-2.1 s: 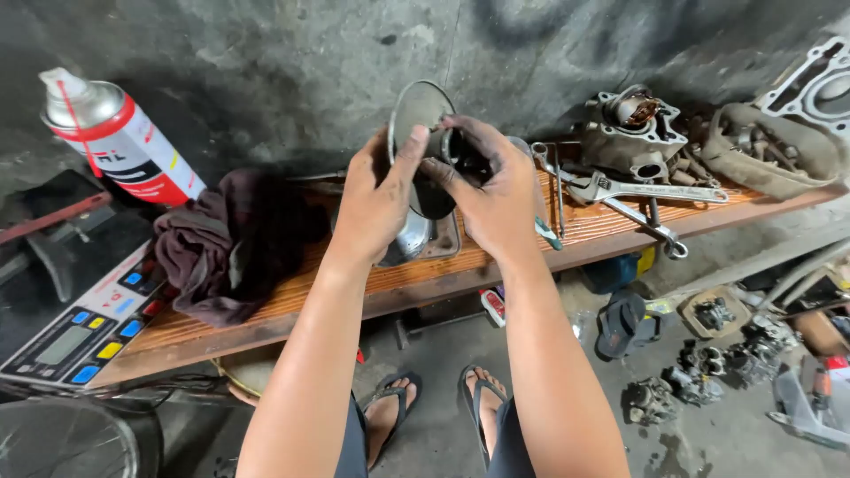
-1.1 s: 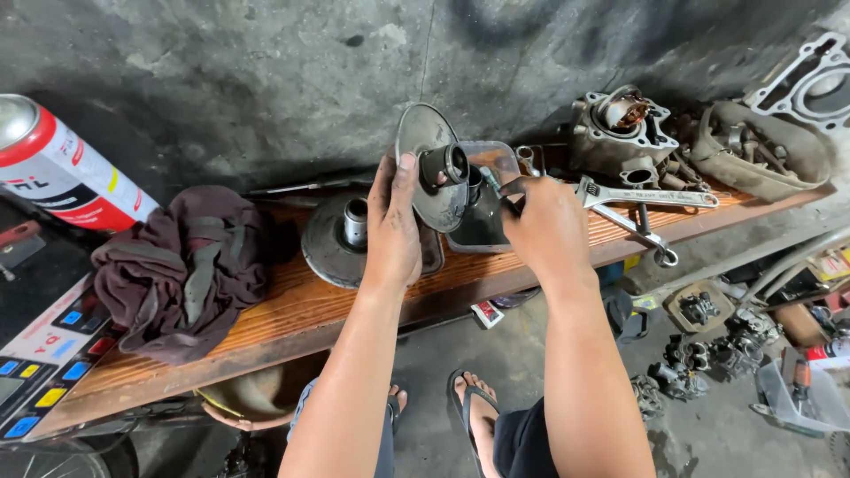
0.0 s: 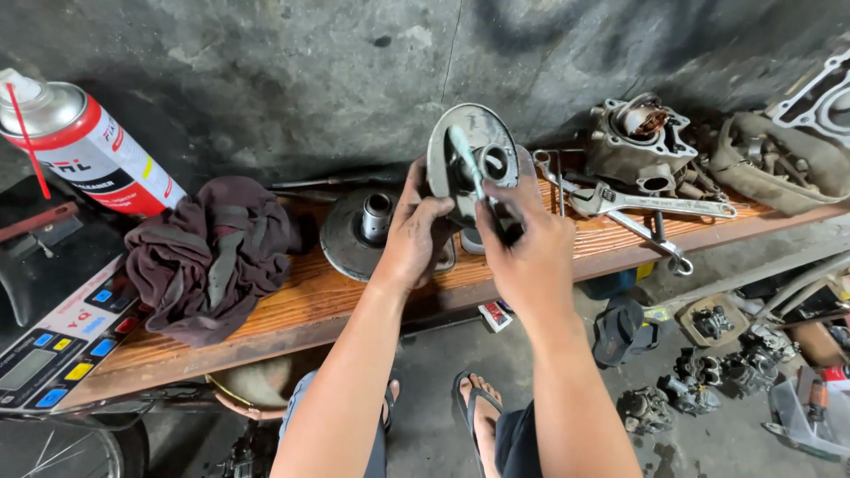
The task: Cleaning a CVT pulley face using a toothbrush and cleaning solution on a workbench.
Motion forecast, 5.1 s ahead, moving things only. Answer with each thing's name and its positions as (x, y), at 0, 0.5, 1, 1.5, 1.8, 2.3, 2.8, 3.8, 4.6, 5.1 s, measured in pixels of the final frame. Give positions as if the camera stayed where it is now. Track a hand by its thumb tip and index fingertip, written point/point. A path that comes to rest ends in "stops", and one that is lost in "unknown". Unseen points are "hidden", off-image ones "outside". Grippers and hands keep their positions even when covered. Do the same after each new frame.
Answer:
round metal CVT pulley face with hub: (474, 162) (466, 161) (479, 169) (465, 164) (469, 172) (449, 162) (450, 160) (466, 190) stops
green and white toothbrush: (477, 183) (455, 215) (464, 192) (450, 199) (461, 189) (500, 224) (507, 231) (523, 172) (520, 182) (526, 170)
left hand: (449, 196)/(436, 147) (391, 179)/(408, 166) (427, 173)/(436, 158) (430, 161)/(433, 141) (432, 172)/(437, 146) (400, 174)/(407, 148) (397, 179)/(399, 150) (412, 163)/(419, 177) (406, 167)/(424, 172) (404, 176)/(420, 177)
right hand: (481, 211)/(477, 194) (463, 242)/(463, 233) (465, 225)/(469, 211) (452, 220)/(454, 212) (462, 212)/(467, 206) (501, 256)/(508, 238) (528, 241)/(521, 233) (532, 185)/(527, 174) (532, 194)/(525, 183) (536, 180)/(533, 168)

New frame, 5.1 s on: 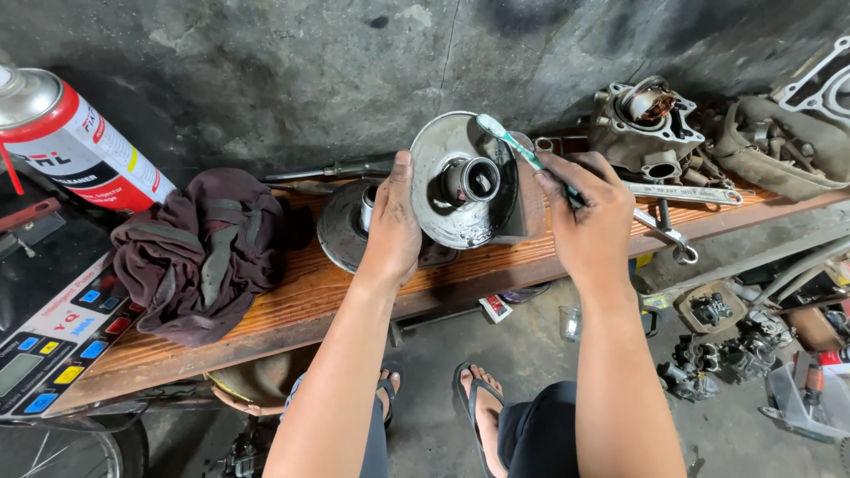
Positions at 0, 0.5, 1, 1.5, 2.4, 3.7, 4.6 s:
round metal CVT pulley face with hub: (464, 179) (455, 171) (459, 174) (442, 154) (446, 152) (457, 162) (463, 155)
green and white toothbrush: (530, 158) (539, 179) (537, 193) (554, 206) (574, 192) (535, 194) (557, 180)
left hand: (402, 167)/(418, 167) (398, 160)/(400, 161) (407, 158)/(407, 155) (400, 156)/(389, 133) (380, 159)/(381, 145) (400, 157)/(401, 139) (400, 157)/(397, 139)
right hand: (540, 169)/(536, 156) (551, 196)/(546, 183) (548, 206)/(538, 195) (573, 220)/(566, 209) (587, 207)/(582, 194) (546, 207)/(539, 201) (565, 190)/(564, 185)

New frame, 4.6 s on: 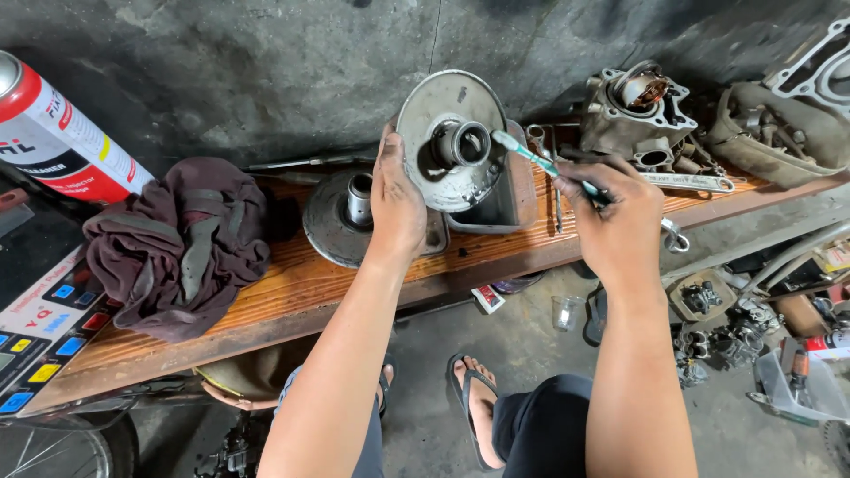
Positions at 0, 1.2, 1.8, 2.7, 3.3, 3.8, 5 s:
green and white toothbrush: (549, 167) (559, 186) (513, 189) (527, 193) (530, 202) (538, 189) (545, 187)
left hand: (388, 144)/(386, 126) (391, 144)/(392, 115) (392, 143)/(376, 115) (405, 144)/(387, 115) (401, 152)/(393, 114) stops
right hand: (557, 177)/(556, 172) (573, 200)/(568, 187) (526, 202)/(522, 194) (542, 205)/(537, 195) (543, 213)/(538, 206) (547, 197)/(543, 189) (557, 198)/(553, 191)

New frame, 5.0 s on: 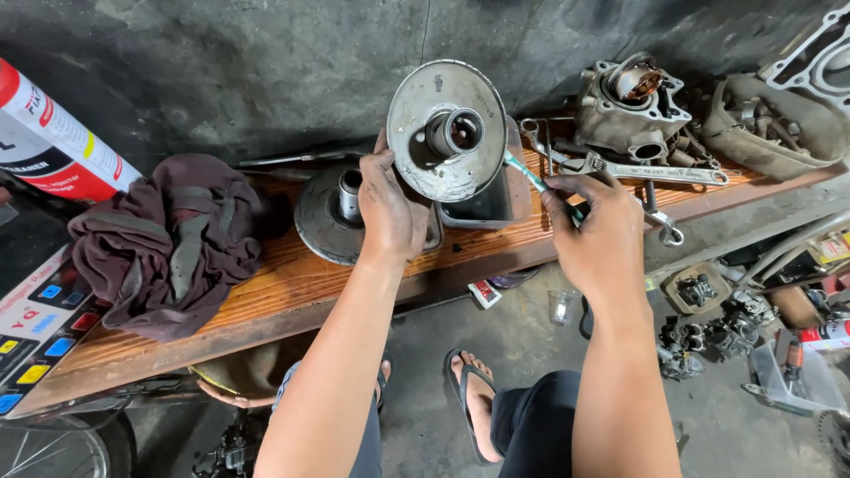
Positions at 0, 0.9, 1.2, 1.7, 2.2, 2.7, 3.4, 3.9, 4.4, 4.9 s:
round metal CVT pulley face with hub: (448, 130) (440, 128) (453, 123) (432, 109) (423, 116) (420, 114) (422, 123) (422, 122) (437, 120) (435, 119)
green and white toothbrush: (538, 183) (467, 204) (443, 193) (450, 192) (466, 213) (509, 187) (524, 182) (490, 201) (509, 188) (470, 209)
left hand: (392, 151)/(388, 115) (392, 160)/(394, 115) (391, 167)/(395, 133) (385, 159)/(386, 118) (368, 130)/(383, 99) (370, 128)/(396, 97) (368, 144)/(381, 106) (372, 150)/(373, 109) (395, 148)/(386, 108) (399, 149)/(379, 113)
right hand: (550, 194)/(545, 186) (476, 225)/(474, 217) (457, 219)/(452, 213) (463, 219)/(468, 213) (471, 235)/(477, 229) (521, 207)/(520, 201) (536, 206)/(537, 193) (504, 218)/(500, 206) (521, 206)/(520, 201) (483, 229)/(478, 220)

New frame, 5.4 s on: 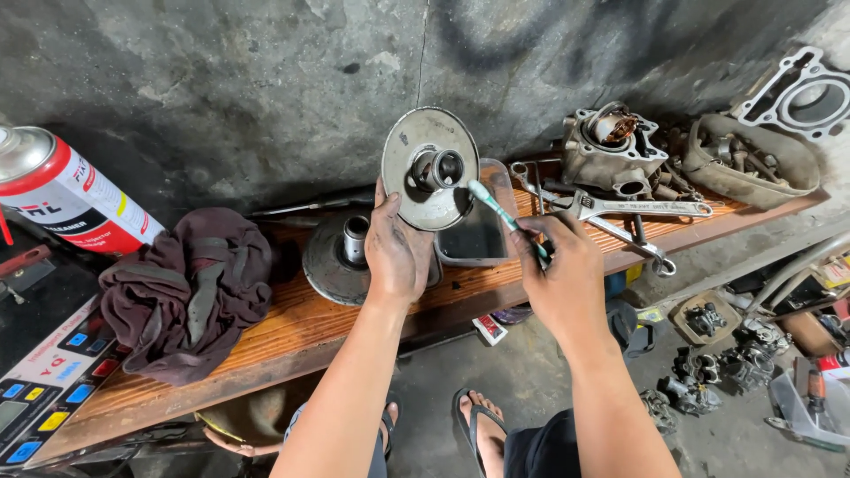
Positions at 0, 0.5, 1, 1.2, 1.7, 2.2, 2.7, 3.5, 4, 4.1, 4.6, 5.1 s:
round metal CVT pulley face with hub: (430, 169) (434, 170) (428, 171) (433, 175) (434, 177) (441, 191) (455, 201) (468, 201) (467, 178) (463, 174) (444, 166) (431, 165)
green and white toothbrush: (509, 220) (478, 244) (493, 242) (492, 245) (515, 228) (532, 201) (522, 188) (482, 195) (478, 220) (478, 231) (513, 229) (489, 244)
left hand: (397, 194)/(384, 159) (399, 192)/(390, 156) (382, 191)/(379, 159) (382, 188)/(381, 160) (380, 194)/(392, 176) (374, 201)/(394, 190) (390, 185)/(419, 189) (415, 209)/(413, 184) (409, 196)/(414, 174) (408, 186)/(413, 165) (393, 182)/(395, 158) (389, 184)/(391, 145)
right hand: (517, 234)/(520, 228) (493, 262)/(488, 250) (513, 256)/(506, 249) (506, 256)/(503, 246) (530, 241)/(523, 229) (543, 212)/(540, 204) (535, 198)/(532, 192) (494, 206)/(490, 201) (489, 236)/(483, 226) (490, 242)/(482, 233) (527, 243)/(522, 233) (505, 253)/(499, 247)

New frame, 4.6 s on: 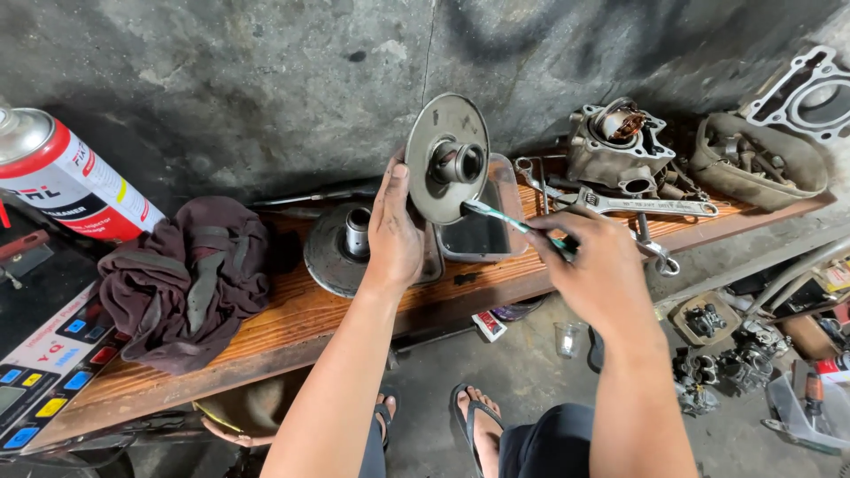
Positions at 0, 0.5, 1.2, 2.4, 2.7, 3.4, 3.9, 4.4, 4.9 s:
round metal CVT pulley face with hub: (448, 159) (435, 158) (454, 166) (462, 176) (441, 172) (438, 167) (449, 171) (437, 167) (459, 182)
green and white toothbrush: (517, 224) (491, 239) (502, 213) (545, 191) (508, 229) (533, 203) (501, 189) (500, 206) (522, 168)
left hand: (396, 175)/(399, 151) (392, 177)/(394, 137) (461, 208)/(407, 137) (479, 244)/(417, 144) (435, 233)/(411, 169) (421, 192)/(406, 149) (439, 202)/(415, 153) (424, 201)/(400, 153) (473, 248)/(423, 148)
right hand: (531, 239)/(525, 229) (508, 249)/(502, 242) (510, 234)/(509, 221) (551, 209)/(555, 201) (515, 242)/(515, 237) (542, 220)/(543, 212) (510, 207)/(510, 198) (511, 225)/(513, 216) (512, 187)/(502, 199)

